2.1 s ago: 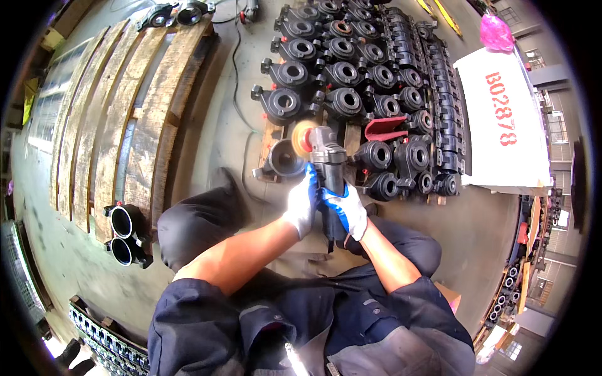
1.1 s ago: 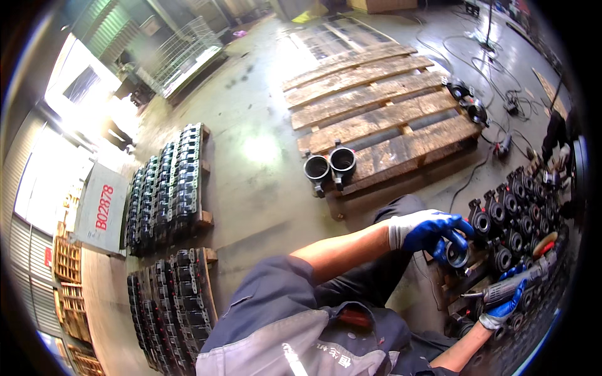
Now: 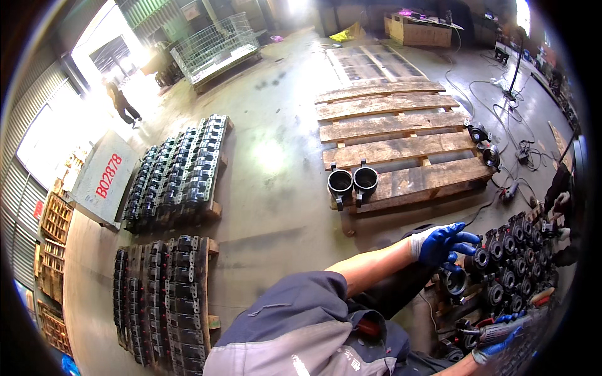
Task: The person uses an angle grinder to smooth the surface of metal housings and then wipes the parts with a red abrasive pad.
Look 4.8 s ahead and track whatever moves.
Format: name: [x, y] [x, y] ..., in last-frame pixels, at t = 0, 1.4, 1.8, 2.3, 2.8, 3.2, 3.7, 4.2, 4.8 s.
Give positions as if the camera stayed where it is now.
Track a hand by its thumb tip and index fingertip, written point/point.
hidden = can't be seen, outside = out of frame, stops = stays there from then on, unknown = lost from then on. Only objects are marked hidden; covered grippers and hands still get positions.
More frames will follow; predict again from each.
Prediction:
angle grinder with wire brush: [513, 327] [500, 355] [497, 360] [499, 358] [495, 360] [495, 360] [484, 342] [467, 327] [469, 328]
left hand: [461, 222]/[474, 238] [475, 239]/[476, 244] [444, 268]/[450, 251] [429, 289]/[425, 277] [456, 308]/[442, 314] [447, 332]/[443, 328] [468, 328]/[467, 327] [476, 318]/[467, 332] [477, 321]/[457, 332]
right hand: [521, 322]/[527, 309] [502, 357]/[507, 344] [498, 362]/[502, 351] [499, 360]/[501, 348] [496, 361]/[496, 352] [496, 361]/[496, 351] [481, 344]/[481, 338] [466, 330]/[465, 324] [471, 328]/[468, 323]

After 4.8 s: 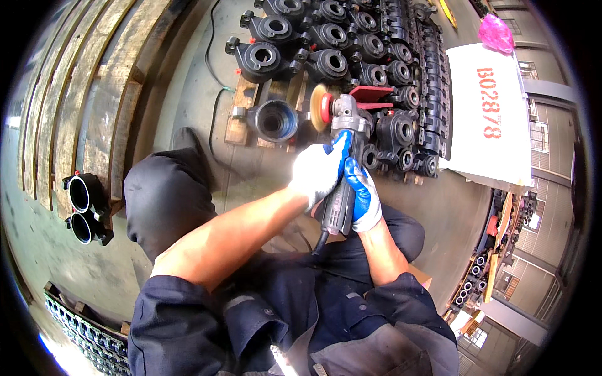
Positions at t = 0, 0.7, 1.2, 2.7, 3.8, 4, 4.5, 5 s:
angle grinder with wire brush: [344, 155] [312, 155] [304, 148] [328, 160] [305, 159] [319, 152] [344, 144] [332, 122]
left hand: [346, 139]/[335, 161] [316, 151]/[321, 160] [304, 143]/[309, 150] [337, 160]/[334, 173] [312, 162]/[313, 172] [313, 146]/[324, 158] [357, 153]/[353, 149] [331, 135]/[334, 130]
right hand: [350, 163]/[336, 152] [313, 173]/[304, 153] [303, 160]/[297, 148] [327, 174]/[324, 161] [306, 178]/[306, 162] [316, 174]/[315, 152] [341, 169]/[337, 149] [323, 170]/[340, 133]

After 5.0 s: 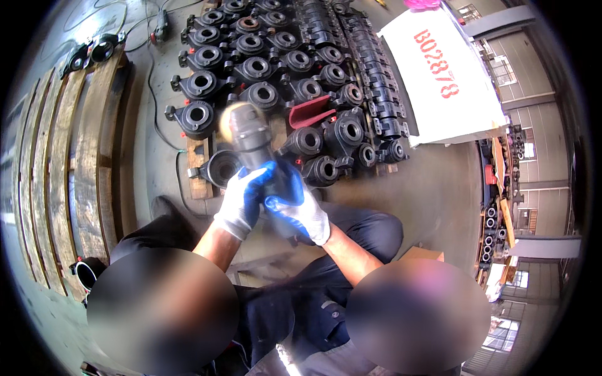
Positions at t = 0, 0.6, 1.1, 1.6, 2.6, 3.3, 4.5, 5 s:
angle grinder with wire brush: [261, 158] [300, 135] [313, 77] [297, 77] [235, 123] stops
red abrasive pad: [310, 112] [310, 112] [310, 112] [310, 112] [295, 119] [283, 112] [263, 166] [219, 158]
left hand: [267, 169]/[271, 162] [282, 169]/[286, 165] [314, 197]/[311, 182] [326, 200]/[321, 189] [327, 203]/[320, 192] [309, 188]/[292, 170] [296, 211]/[265, 178] [279, 184]/[252, 152]
right hand: [269, 203]/[277, 163] [304, 181]/[293, 162] [320, 119]/[339, 106] [309, 115]/[335, 99] [302, 112]/[303, 104] [309, 95]/[308, 89] [271, 173]/[261, 164] [224, 161]/[212, 148]

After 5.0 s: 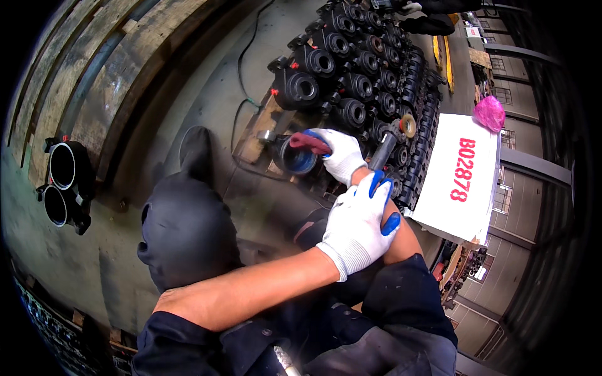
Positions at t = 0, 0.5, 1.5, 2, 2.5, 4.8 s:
black metal housing: [296, 156] [296, 156] [296, 156] [296, 156] [276, 149] [293, 146]
red abrasive pad: [309, 144] [285, 150] [316, 121] [352, 155] [385, 192] [309, 175]
left hand: [392, 217]/[384, 180] [406, 217]/[396, 184] [422, 210]/[422, 174] [369, 166]/[370, 136] [257, 143]/[259, 123] [289, 158]/[284, 164]
right hand: [312, 151]/[309, 132] [297, 146]/[286, 142] [289, 152]/[287, 151] [327, 189]/[322, 175] [396, 190]/[397, 179] [322, 188]/[315, 172]

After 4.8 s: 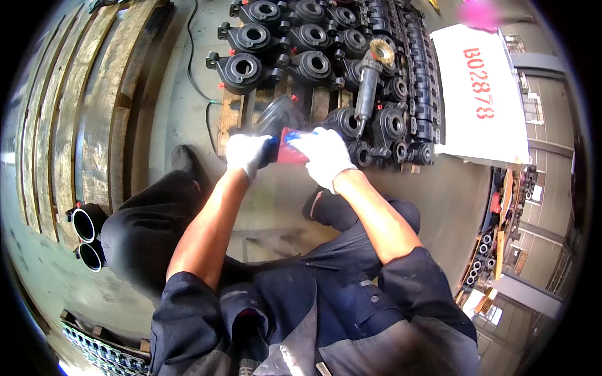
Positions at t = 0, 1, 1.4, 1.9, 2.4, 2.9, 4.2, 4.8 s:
black metal housing: [276, 124] [303, 136] [302, 131] [301, 127] [285, 140] stops
red abrasive pad: [293, 147] [323, 129] [313, 117] [369, 142] [341, 141] [322, 153] [318, 154] [336, 141]
left hand: [269, 138]/[267, 145] [307, 138]/[296, 135] [299, 134]/[288, 131] [288, 143]/[277, 138] [254, 158]/[256, 139] [262, 159]/[258, 145] [269, 170]/[267, 145] [290, 177]/[265, 158]
right hand: [308, 156]/[295, 142] [323, 122]/[324, 114] [308, 113]/[314, 106] [367, 137]/[371, 126] [349, 146]/[341, 134] [331, 156]/[319, 145] [326, 157]/[316, 149] [330, 136]/[333, 129]

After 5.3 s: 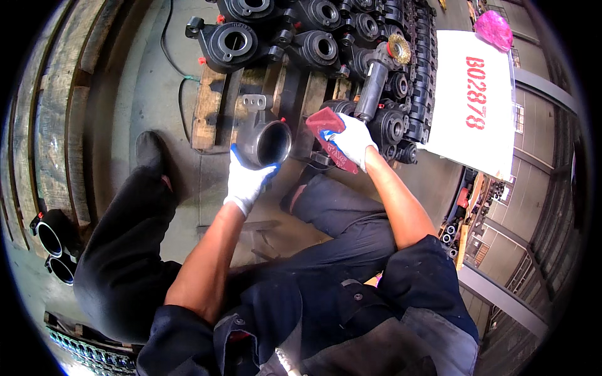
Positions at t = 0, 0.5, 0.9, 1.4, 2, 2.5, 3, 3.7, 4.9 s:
angle grinder with wire brush: [374, 82] [374, 82] [374, 82] [374, 82] [374, 82] [374, 82] [375, 72] [376, 186] [337, 187]
black metal housing: [265, 141] [259, 136] [265, 125] [257, 123] [271, 130] stops
red abrasive pad: [331, 137] [364, 140] [387, 152] [416, 149] [452, 135] [429, 108] stops
left hand: [276, 165]/[240, 140] [253, 141]/[251, 138] [274, 129]/[282, 128] [257, 134]/[266, 131] [350, 200]/[342, 178] [347, 253]/[347, 219] [362, 238]/[361, 200] [389, 174]/[379, 164] [329, 163]/[333, 168]
right hand: [324, 134]/[328, 123] [349, 126]/[349, 110] [364, 132]/[366, 116] [391, 119]/[392, 111] [458, 126]/[444, 113] [377, 94]/[393, 89] [354, 84]/[385, 78] [393, 185]/[348, 171] [338, 193]/[325, 179]

